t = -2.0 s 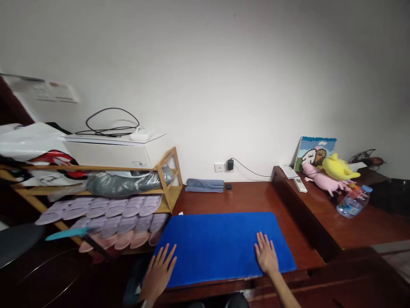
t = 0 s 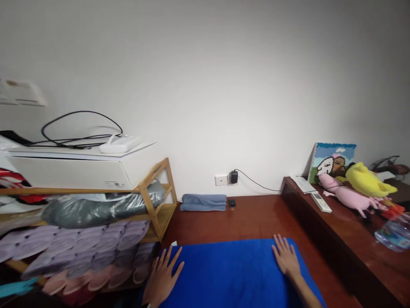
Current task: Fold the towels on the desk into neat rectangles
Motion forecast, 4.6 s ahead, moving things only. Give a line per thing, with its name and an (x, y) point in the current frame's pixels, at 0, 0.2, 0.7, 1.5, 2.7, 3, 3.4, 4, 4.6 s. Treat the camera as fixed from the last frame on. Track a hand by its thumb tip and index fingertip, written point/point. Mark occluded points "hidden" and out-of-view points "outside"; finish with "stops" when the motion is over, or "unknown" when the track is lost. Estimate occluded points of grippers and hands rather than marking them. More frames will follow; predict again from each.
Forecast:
left hand: (179, 263)/(180, 248) (179, 263)/(179, 248) (180, 263)/(180, 247) (187, 261)/(186, 245) (227, 254)/(229, 240) (228, 254)/(228, 241) (236, 256)/(236, 240) (175, 261)/(175, 246) (175, 260)/(175, 245)
right hand: (270, 248)/(272, 236) (286, 250)/(288, 238) (285, 249)/(288, 237) (280, 242)/(284, 233) (288, 250)/(289, 239) (285, 247)/(286, 238) (233, 257)/(232, 243) (232, 258)/(234, 243) (218, 256)/(220, 242)

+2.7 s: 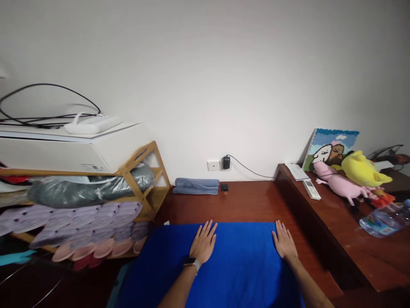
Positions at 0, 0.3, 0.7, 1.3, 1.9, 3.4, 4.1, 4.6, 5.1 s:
left hand: (215, 234)/(217, 222) (216, 234)/(217, 222) (223, 236)/(224, 222) (166, 239)/(166, 226) (166, 238)/(166, 225) (213, 266)/(217, 248) (156, 284)/(160, 261) (157, 283)/(159, 263) (189, 242)/(193, 229)
right hand: (273, 231)/(276, 222) (270, 229)/(273, 221) (220, 237)/(220, 225) (219, 237)/(222, 225) (205, 236)/(209, 223) (214, 265)/(215, 247) (279, 263)/(285, 249) (278, 265)/(284, 251) (205, 242)/(207, 228)

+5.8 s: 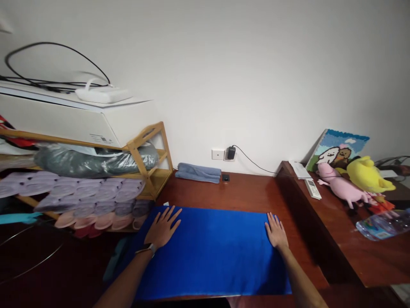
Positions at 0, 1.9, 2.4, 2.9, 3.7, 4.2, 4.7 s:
bright blue towel: (208, 250) (210, 244) (194, 249) (174, 255) (164, 259) (169, 254) (167, 260)
right hand: (267, 223)/(269, 214) (274, 214)/(273, 215) unknown

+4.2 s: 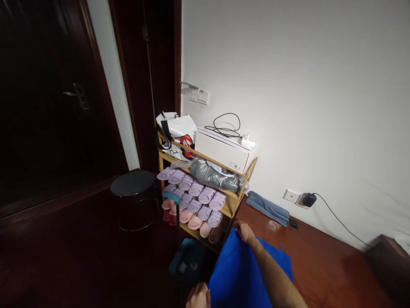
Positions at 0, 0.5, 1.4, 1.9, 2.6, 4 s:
bright blue towel: (247, 274) (257, 282) (345, 295) (361, 306) (292, 294) (283, 289)
right hand: (237, 229)/(233, 226) (252, 228)/(251, 231) (404, 284)/(385, 279) outside outside/(239, 296) (309, 271)/(313, 263)

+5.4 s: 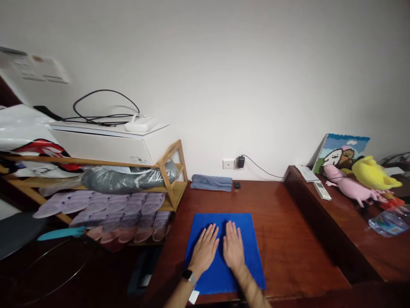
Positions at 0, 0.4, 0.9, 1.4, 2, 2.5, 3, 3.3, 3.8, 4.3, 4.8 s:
left hand: (216, 240)/(218, 225) (203, 256)/(202, 238) (216, 258)/(218, 241) (201, 264)/(202, 246) (205, 241)/(205, 227) (214, 232)/(216, 221) (201, 227)/(199, 216) (212, 223)/(212, 212) (208, 223)/(207, 213) (216, 223)/(216, 212) (207, 224)/(206, 213)
right hand: (227, 236)/(228, 222) (236, 247)/(238, 234) (226, 255)/(226, 238) (248, 256)/(251, 243) (241, 235)/(246, 224) (226, 226)/(229, 215) (246, 221)/(249, 212) (236, 221)/(239, 211) (244, 221)/(247, 212) (235, 219)/(238, 210) (248, 220)/(251, 211)

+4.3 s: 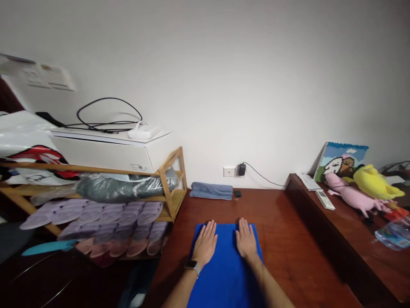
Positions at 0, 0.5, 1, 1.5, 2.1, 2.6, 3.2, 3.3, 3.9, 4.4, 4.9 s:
bright blue towel: (225, 264) (225, 264) (225, 264) (225, 264) (225, 264) (225, 264) (254, 258) (254, 257) (270, 222) (269, 206) (270, 207)
left hand: (216, 235)/(217, 222) (207, 236)/(206, 224) (221, 237)/(224, 226) (212, 233)/(212, 222) (206, 237)/(206, 225) (209, 267)/(210, 249) (183, 258)/(184, 244) (183, 255)/(185, 242) stops
right hand: (237, 231)/(239, 220) (251, 232)/(253, 222) (228, 236)/(228, 225) (247, 230)/(250, 221) (251, 234)/(253, 224) (242, 260)/(244, 245) (265, 256)/(266, 242) (253, 260)/(255, 244) (260, 228)/(263, 218) (261, 213)/(262, 205) (261, 212)/(262, 205)

